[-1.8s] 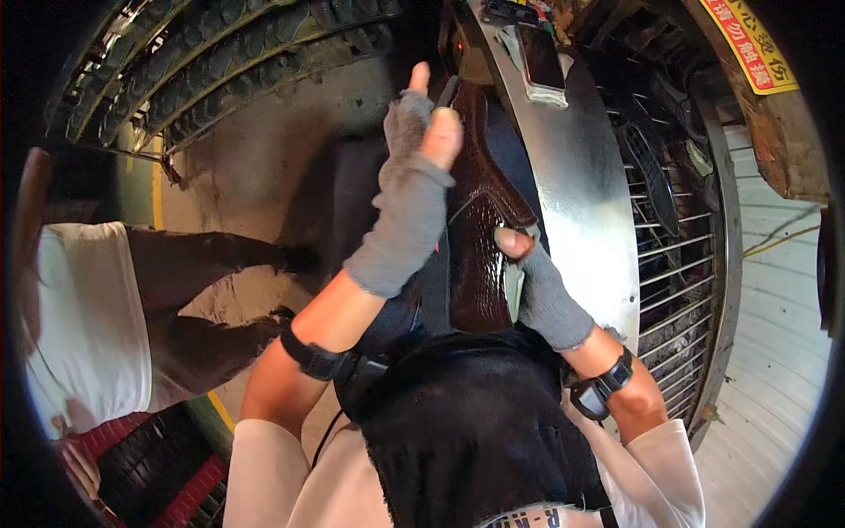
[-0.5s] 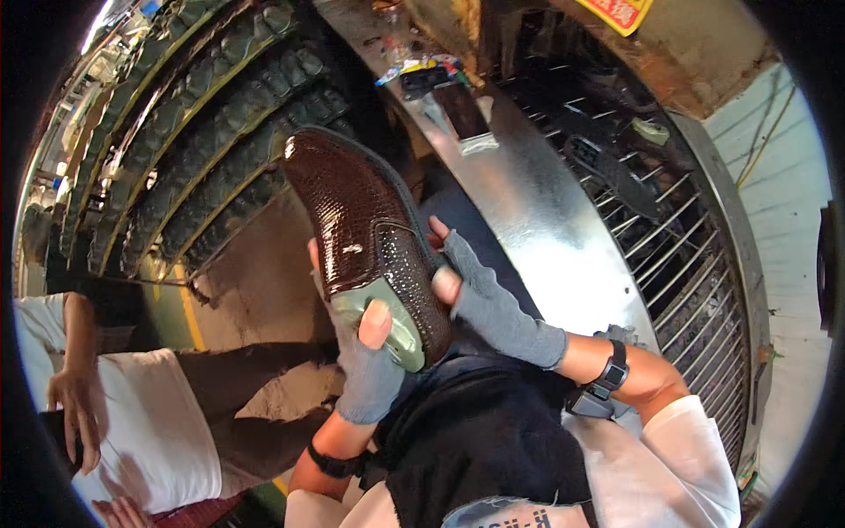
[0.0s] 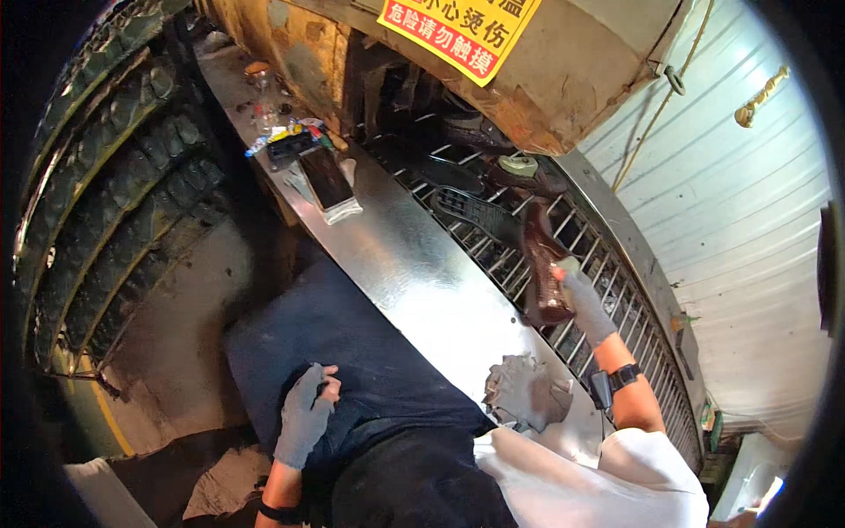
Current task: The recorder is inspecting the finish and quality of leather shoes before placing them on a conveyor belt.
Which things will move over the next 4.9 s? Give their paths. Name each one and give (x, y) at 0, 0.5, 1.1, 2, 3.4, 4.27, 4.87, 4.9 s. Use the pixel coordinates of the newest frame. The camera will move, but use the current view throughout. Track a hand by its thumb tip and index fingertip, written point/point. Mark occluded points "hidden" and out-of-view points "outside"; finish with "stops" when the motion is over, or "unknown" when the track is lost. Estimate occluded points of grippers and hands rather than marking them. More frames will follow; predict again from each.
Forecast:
glossy brown leather shoe on green last: (544, 264) (593, 315) stops
black rubber sole: (475, 214) (476, 211) (421, 355) (340, 353) (279, 351) (260, 366) stops
glossy brown leather shoe on green last: (524, 174) (524, 174) (524, 174) hidden (343, 351) (304, 383) (306, 412) (306, 414)
left hand: (333, 380)/(332, 368) (315, 375)/(323, 368) (386, 351)/(380, 306) (348, 372)/(350, 366) (242, 299)/(272, 276) (232, 323)/(274, 278) (331, 425)/(281, 335) (334, 429)/(284, 340)
right hand: (556, 269)/(554, 265) (491, 250)/(498, 214) (422, 278)/(423, 307) (546, 170)/(534, 171) (394, 306)/(348, 343) (349, 348)/(324, 369) (351, 383)/(333, 406) (350, 386)/(332, 408)

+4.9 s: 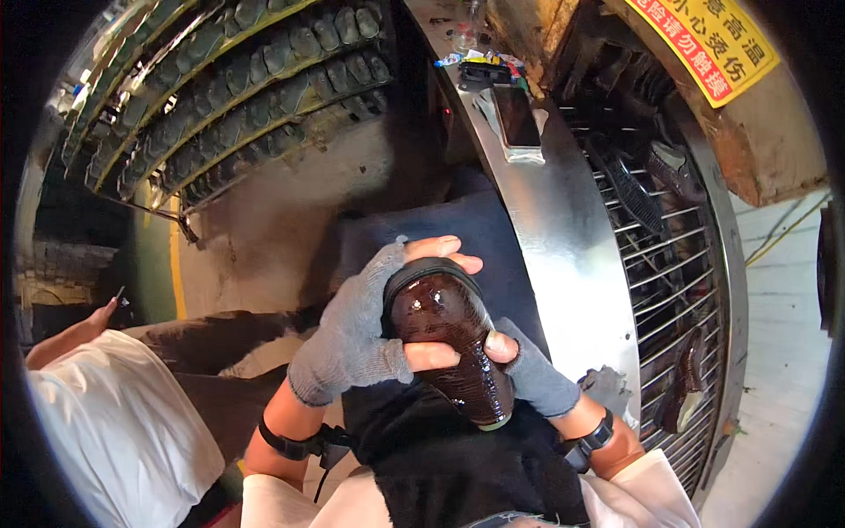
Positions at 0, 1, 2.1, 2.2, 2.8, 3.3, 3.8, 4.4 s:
black rubber sole: (422, 267) (451, 312) (447, 402) (449, 412) (457, 356) (462, 312) (441, 274) (419, 345)
glossy brown leather shoe on green last: (446, 337) (495, 323) (482, 409) (482, 418) (473, 471) (437, 362) (493, 420) (437, 392)
left hand: (452, 363)/(449, 249) (453, 285)/(459, 246) (443, 334)/(460, 365) (439, 337)/(457, 360) (395, 257)/(411, 221) (342, 270)/(432, 269) (382, 341)/(414, 260) (411, 200)/(453, 180)
right hand: (487, 326)/(442, 339) (499, 345)/(489, 275) (480, 449)/(481, 360) (486, 454)/(489, 372) (451, 474)/(427, 374) (480, 343)/(480, 348) (412, 372)/(460, 239) (479, 268)/(427, 275)

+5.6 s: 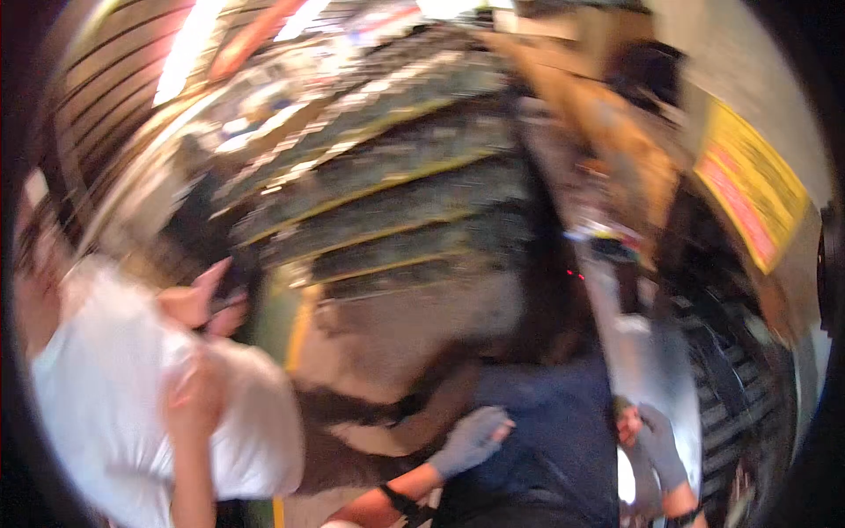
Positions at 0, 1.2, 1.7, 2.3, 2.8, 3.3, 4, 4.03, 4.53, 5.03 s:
left hand: (506, 430)/(509, 420) (492, 433)/(489, 421) (493, 436)/(491, 426) (490, 433)/(488, 425) (493, 433)/(491, 422) (490, 436)/(488, 427) (490, 436)/(486, 428) (490, 436)/(486, 428) (491, 436)/(489, 428) (478, 444)/(479, 440)
right hand: (631, 422)/(629, 420) (610, 401)/(598, 425) (639, 379)/(634, 376) (639, 394)/(645, 383) (636, 388)/(649, 365) (635, 385)/(653, 357) (634, 385)/(646, 358) (635, 384)/(647, 356) (637, 381)/(654, 352) (626, 393)/(636, 362)

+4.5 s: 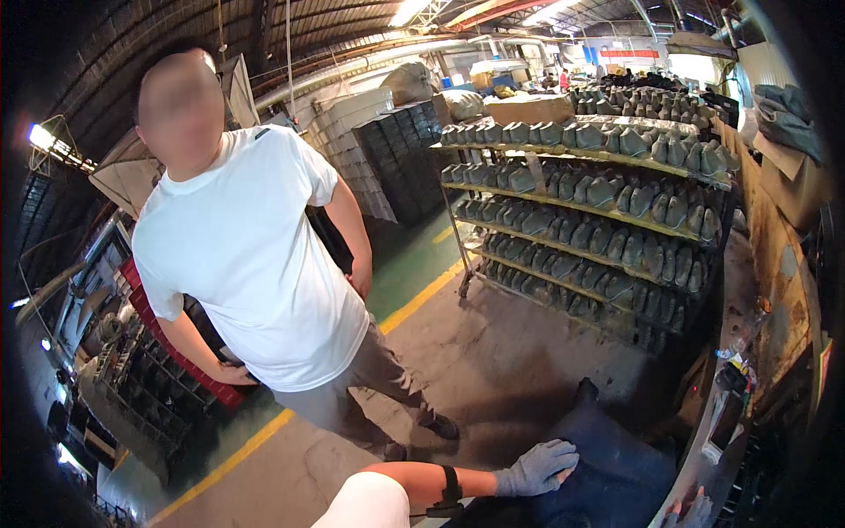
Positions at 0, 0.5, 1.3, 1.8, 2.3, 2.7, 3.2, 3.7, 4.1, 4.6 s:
black rubber sole: hidden hidden hidden (647, 505) (635, 504) (624, 506) (632, 502) (667, 467) (649, 476) (633, 460)
glossy brown leather shoe on green last: hidden hidden hidden hidden hidden hidden outside (625, 505) (659, 518) (632, 501)
left hand: (570, 470)/(573, 462) (553, 469)/(557, 467) (614, 458)/(616, 461) (607, 504)/(614, 497) (617, 515)/(615, 503) (600, 509)/(609, 503) (652, 499)/(657, 500) (641, 461)/(664, 456) (660, 470)/(670, 452) (653, 415)/(674, 426)

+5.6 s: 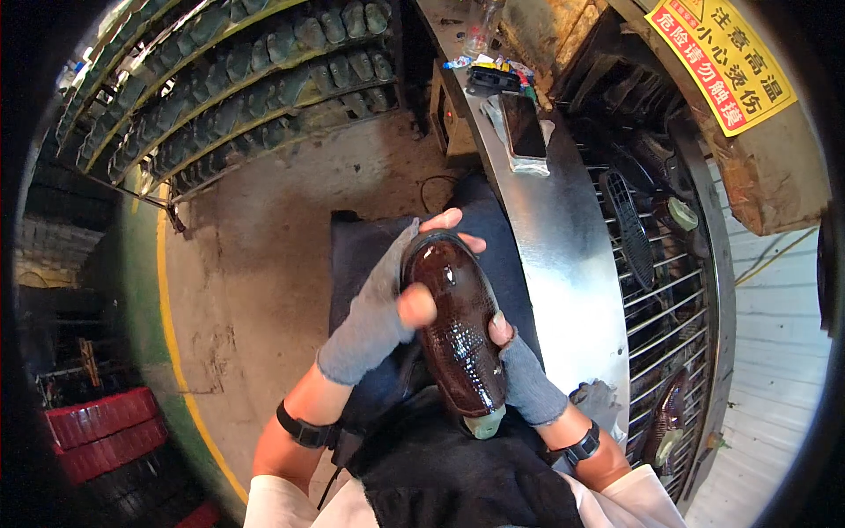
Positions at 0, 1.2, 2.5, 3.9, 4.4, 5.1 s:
black rubber sole: (412, 257) (497, 319) (454, 427) (491, 271) (453, 268) (445, 362)
glossy brown leather shoe on green last: (457, 327) (558, 332) (495, 435) (497, 356) (452, 341) (479, 352)
left hand: (444, 294)/(459, 207) (480, 332)/(476, 240) (452, 362)/(464, 387) (429, 333)/(450, 288) (404, 340)/(424, 299) (448, 279)/(440, 220)
right hand: (497, 311)/(449, 316) (555, 334)/(551, 263) (484, 472)/(491, 391) (496, 366)/(533, 255) (450, 362)/(484, 274) (516, 352)/(476, 336)

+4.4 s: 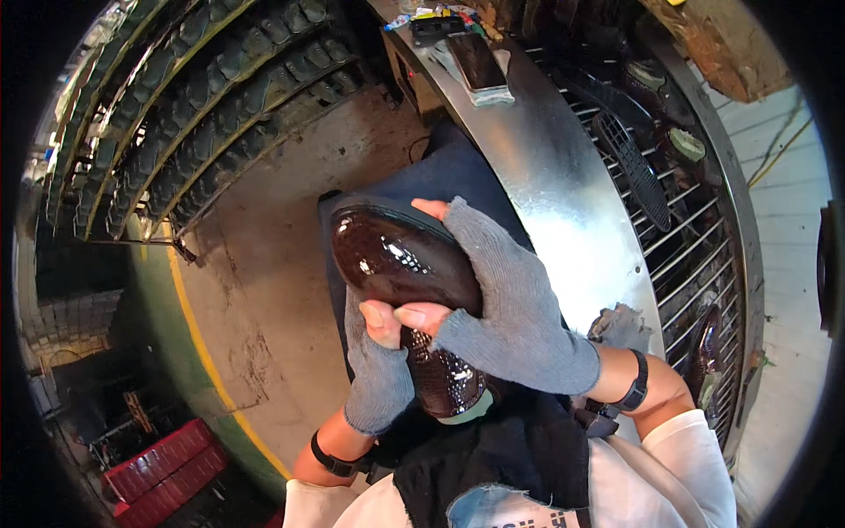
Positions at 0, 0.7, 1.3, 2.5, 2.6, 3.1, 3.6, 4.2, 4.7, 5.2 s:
black rubber sole: (403, 214) (431, 317) (402, 217) (340, 229) (353, 173) (517, 183) hidden hidden hidden hidden
glossy brown leather shoe on green last: (409, 290) (413, 308) (404, 201) (370, 167) (384, 153) (713, 145) (719, 297) (747, 297) (747, 297) hidden
black rubber sole: (632, 169) (632, 169) (632, 169) (632, 169) (632, 169) (632, 169) (632, 169) (657, 191) (602, 182) (458, 252)
left hand: (367, 300)/(396, 256) (395, 225)/(389, 171) (413, 249)/(435, 235) (248, 221)/(287, 142) (263, 231)/(306, 134) (438, 236)/(458, 205) (440, 251)/(446, 247) (414, 231)/(424, 231) (425, 221)/(441, 225) (460, 259)/(457, 249)
right hand: (421, 314)/(435, 211) (507, 293)/(471, 286) (464, 211)/(435, 218) (415, 180)/(419, 143) (440, 129)/(409, 151) (592, 180)/(559, 170) (693, 310)/(717, 302) (663, 223)/(690, 198) (577, 215)/(571, 156) (715, 193)/(699, 188)

